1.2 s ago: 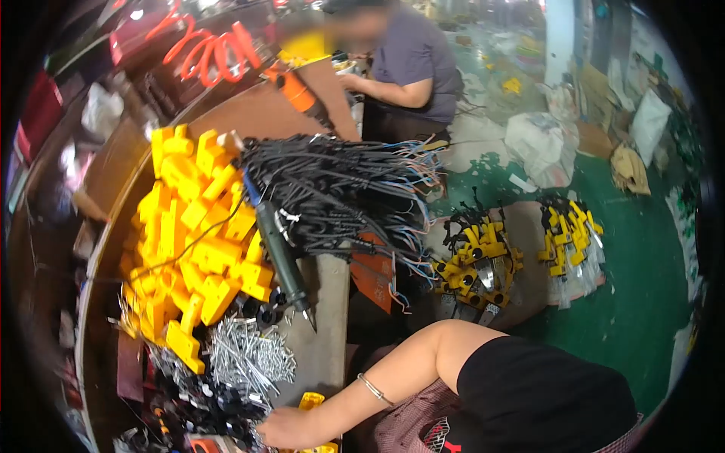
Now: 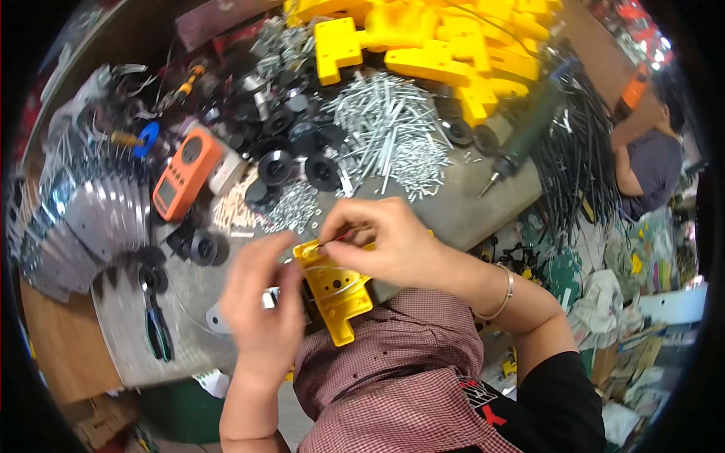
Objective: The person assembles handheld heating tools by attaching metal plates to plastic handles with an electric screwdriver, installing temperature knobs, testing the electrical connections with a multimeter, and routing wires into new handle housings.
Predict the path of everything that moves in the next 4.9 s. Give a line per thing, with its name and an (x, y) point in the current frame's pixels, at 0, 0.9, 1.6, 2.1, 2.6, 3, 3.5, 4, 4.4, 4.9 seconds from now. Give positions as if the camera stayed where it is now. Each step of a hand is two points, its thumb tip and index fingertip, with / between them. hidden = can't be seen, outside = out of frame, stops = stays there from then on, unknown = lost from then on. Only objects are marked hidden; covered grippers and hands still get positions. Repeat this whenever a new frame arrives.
yellow handle housing with metal plate and white leads: (334, 283) (353, 283) (345, 282) (347, 281) (345, 282) (348, 281) (349, 282) (349, 282) (342, 280) (347, 275)
small component with red and black wires: (325, 242) (305, 235) (310, 247) (304, 240) (304, 241) (307, 243) (307, 242) (306, 242) (312, 259) (312, 259)
left hand: (285, 263)/(280, 232) (324, 258)/(327, 251) (304, 267)/(302, 261) (312, 272)/(310, 262) (312, 276)/(306, 268) (314, 275)/(310, 272) unknown
right hand: (329, 251)/(329, 240) (355, 252)/(356, 247) (345, 274)/(343, 266) (339, 266)/(335, 255) (327, 269)/(340, 269) (332, 270)/(335, 271) (330, 268)/(339, 268) (347, 293)/(355, 282) (366, 310)/(370, 300) (371, 286)/(368, 279)

